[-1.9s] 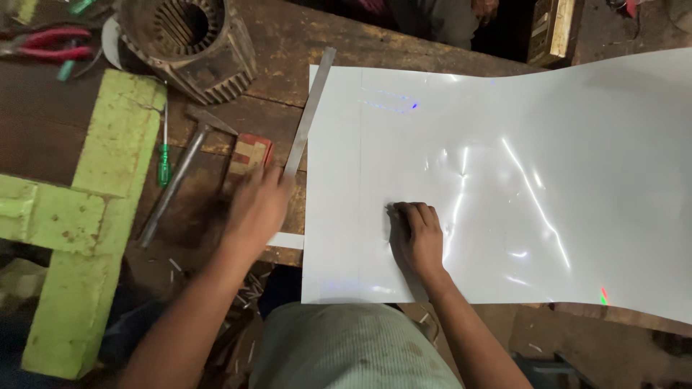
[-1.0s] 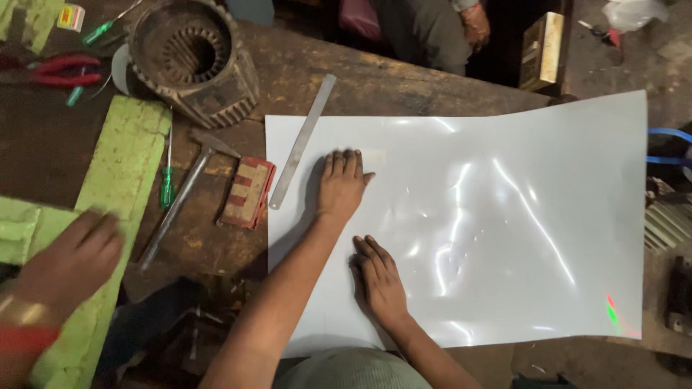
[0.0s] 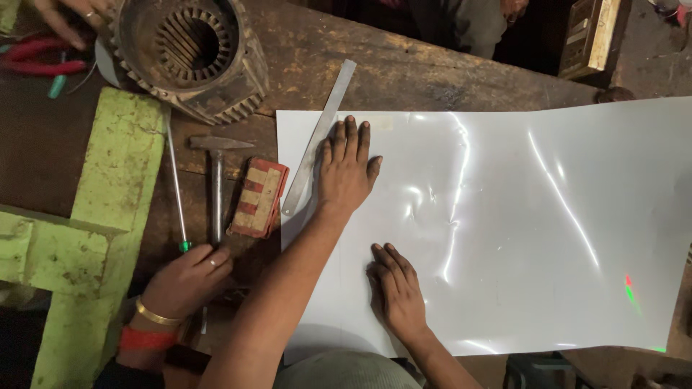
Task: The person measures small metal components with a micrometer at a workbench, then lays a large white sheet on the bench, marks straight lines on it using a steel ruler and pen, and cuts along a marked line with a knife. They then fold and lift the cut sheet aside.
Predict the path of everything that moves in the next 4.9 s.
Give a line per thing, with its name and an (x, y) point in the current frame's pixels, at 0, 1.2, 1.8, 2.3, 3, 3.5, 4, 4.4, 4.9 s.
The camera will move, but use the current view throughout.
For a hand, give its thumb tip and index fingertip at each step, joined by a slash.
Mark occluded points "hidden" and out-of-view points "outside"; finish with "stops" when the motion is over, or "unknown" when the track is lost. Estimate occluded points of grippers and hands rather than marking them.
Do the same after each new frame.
large white glossy sheet: (481, 230) (475, 227) (489, 227) (487, 206) (481, 207) (487, 205) (486, 206) (497, 202) (493, 207)
small off-white template strip: (372, 122) (371, 122) (379, 181) (376, 193) (374, 187) (373, 184) (372, 185) (381, 172) hidden
short pencil: hidden (397, 121) (410, 263) (407, 237) (407, 238) (409, 192) (403, 186) (423, 257) (424, 253)
left hand: (380, 156)/(364, 120) (380, 159)/(381, 119) (374, 208)/(371, 175) (382, 225)/(372, 192) (383, 221)/(369, 186) (383, 219)/(390, 180) (383, 223)/(390, 184) (390, 207)/(396, 176) (369, 316)/(374, 286)
right hand: (375, 275)/(374, 266) (403, 126)/(400, 121) (419, 271)/(419, 265) (416, 245)/(418, 238) (415, 245)/(416, 238) (414, 200)/(416, 192) (407, 196)/(405, 190) (430, 264)/(431, 256) (431, 260)/(433, 253)

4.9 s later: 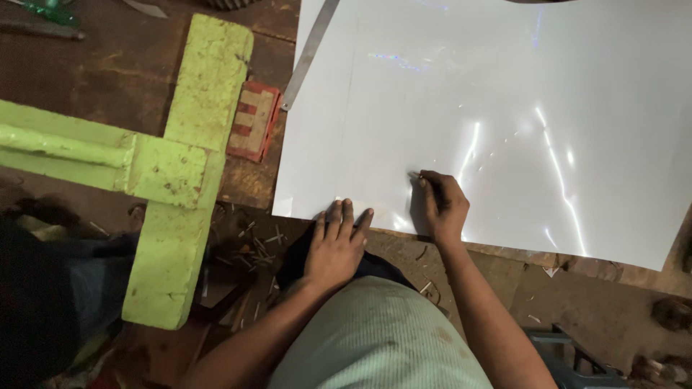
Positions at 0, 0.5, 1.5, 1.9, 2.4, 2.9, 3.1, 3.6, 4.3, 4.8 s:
large white glossy sheet: (487, 121) (480, 124) (492, 127) (495, 132) (512, 125) (507, 124) (503, 124) (517, 126) (524, 133) (524, 133)
steel ruler: (313, 43) (313, 43) (313, 43) (313, 43) (320, 32) (347, 133) (361, 143) (393, 158) stops
small off-white template strip: hidden hidden hidden hidden (424, 176) (474, 173) stops
short pencil: (417, 175) (416, 176) (395, 205) (391, 207) hidden hidden hidden (407, 209) stops
left hand: (363, 242)/(368, 209) (363, 239)/(369, 205) (363, 228)/(382, 197) (363, 229)/(382, 197) (336, 137)/(325, 101) (344, 156)/(336, 117) (358, 169)/(359, 126) (382, 184)/(390, 113) (381, 185)/(389, 113) (382, 194)/(389, 114)
right hand: (424, 181)/(426, 175) (424, 181)/(427, 175) (401, 217)/(401, 205) (399, 221)/(397, 209) (431, 207)/(434, 192) (423, 201)/(429, 190) (404, 207)/(423, 193) (380, 237)/(416, 209) stops

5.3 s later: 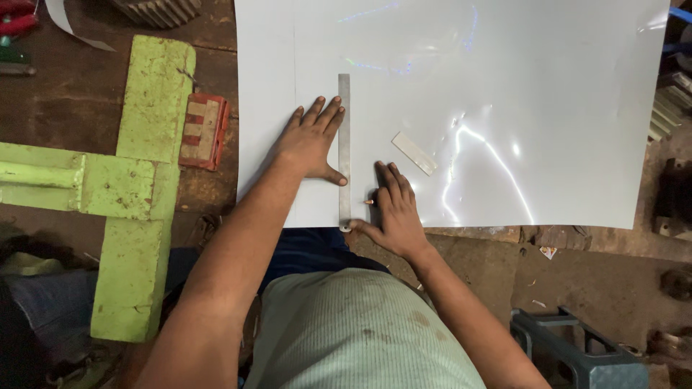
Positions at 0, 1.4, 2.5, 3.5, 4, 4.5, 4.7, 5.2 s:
steel ruler: (344, 152) (344, 152) (331, 82) stops
short pencil: (370, 202) hidden (392, 165) (393, 165) (394, 165) (394, 164) hidden hidden
left hand: (342, 187)/(340, 108) (344, 189)/(343, 113) (334, 123)/(322, 37) (335, 123)/(320, 42) (337, 123)/(321, 43) stops
right hand: (352, 219)/(378, 200) (355, 137)/(358, 136) (352, 185)/(350, 175) (352, 185)/(353, 178) (353, 184)/(355, 176) (354, 183)/(353, 175) (365, 163)/(362, 154) (359, 145)/(354, 130)

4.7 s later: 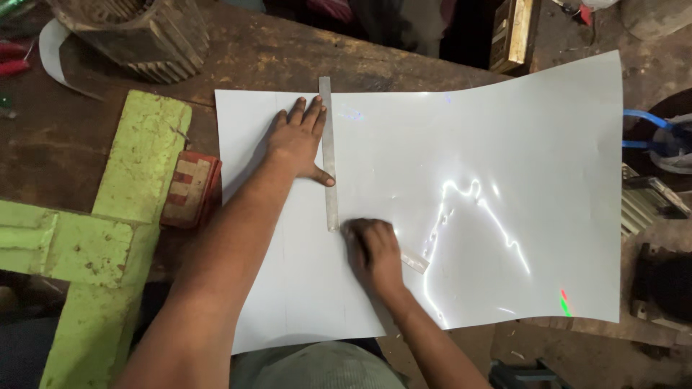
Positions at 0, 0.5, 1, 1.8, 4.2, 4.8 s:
steel ruler: (329, 153) (330, 154) (330, 155) (289, 147) stops
left hand: (331, 189)/(322, 106) (330, 189)/(324, 109) (330, 191)/(324, 114) (350, 306)/(345, 296) (335, 262)/(338, 233) (336, 334)/(336, 320)
right hand: (355, 235)/(353, 226) (349, 212)/(345, 197) (328, 97)/(331, 92) (364, 304)/(364, 290) unknown

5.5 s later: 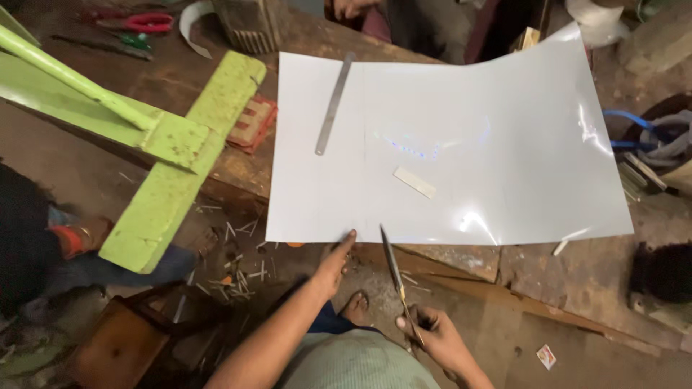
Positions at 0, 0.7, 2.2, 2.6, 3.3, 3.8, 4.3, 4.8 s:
large white glossy sheet: (438, 153) (435, 147) (426, 149) (420, 150) stops
large metal scissors: (401, 292) (374, 281) (369, 262) (367, 252) (365, 231) (364, 212) (364, 197) (363, 179)
left hand: (358, 229)/(360, 236) (361, 235)/(358, 232) (358, 242)/(354, 239) (352, 240)/(349, 236) stops
right hand: (398, 320)/(408, 334) (370, 300)/(368, 316) (362, 280)/(368, 299) (358, 273)/(366, 289) (358, 245)/(359, 261) (356, 225)/(358, 246) (353, 209)/(358, 229) (352, 189)/(359, 211)

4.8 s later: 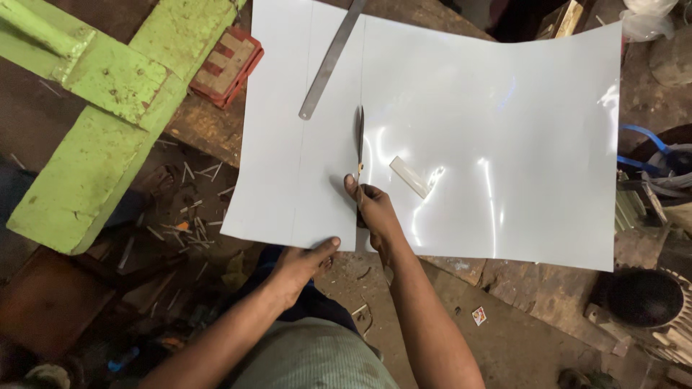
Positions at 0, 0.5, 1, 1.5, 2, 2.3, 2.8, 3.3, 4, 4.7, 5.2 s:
large white glossy sheet: (430, 143) (429, 146) (429, 146) (428, 148) (428, 150) (428, 151) (436, 155) (484, 173) (484, 173) (484, 173) (481, 178)
small off-white template strip: (410, 176) (410, 176) (410, 176) (410, 176) (410, 176) (410, 176) (410, 176) (410, 176) (410, 176) (371, 137) (348, 148)
large metal scissors: (360, 166) (362, 147) (364, 129) (364, 114) (366, 102) (369, 86) (372, 76) (377, 65) (488, 266) (488, 318) (452, 339)
left hand: (335, 241)/(333, 235) (336, 246)/(336, 239) (334, 247)/(334, 239) (333, 248)/(334, 245) (331, 252)/(331, 248) (329, 254)/(328, 255) (328, 254)/(328, 255) (327, 248)/(327, 249) (389, 278)/(378, 261) (370, 143)/(358, 144) (379, 258)/(391, 239)
right hand: (345, 178)/(349, 201) (347, 158)/(349, 181) (348, 138)/(352, 162) (347, 121)/(352, 148) (347, 107)/(352, 132) (351, 89)/(356, 117) (354, 78)/(358, 108) (360, 66)/(364, 93) (465, 284)/(465, 300) (467, 335)/(467, 346) (439, 344)/(447, 348)

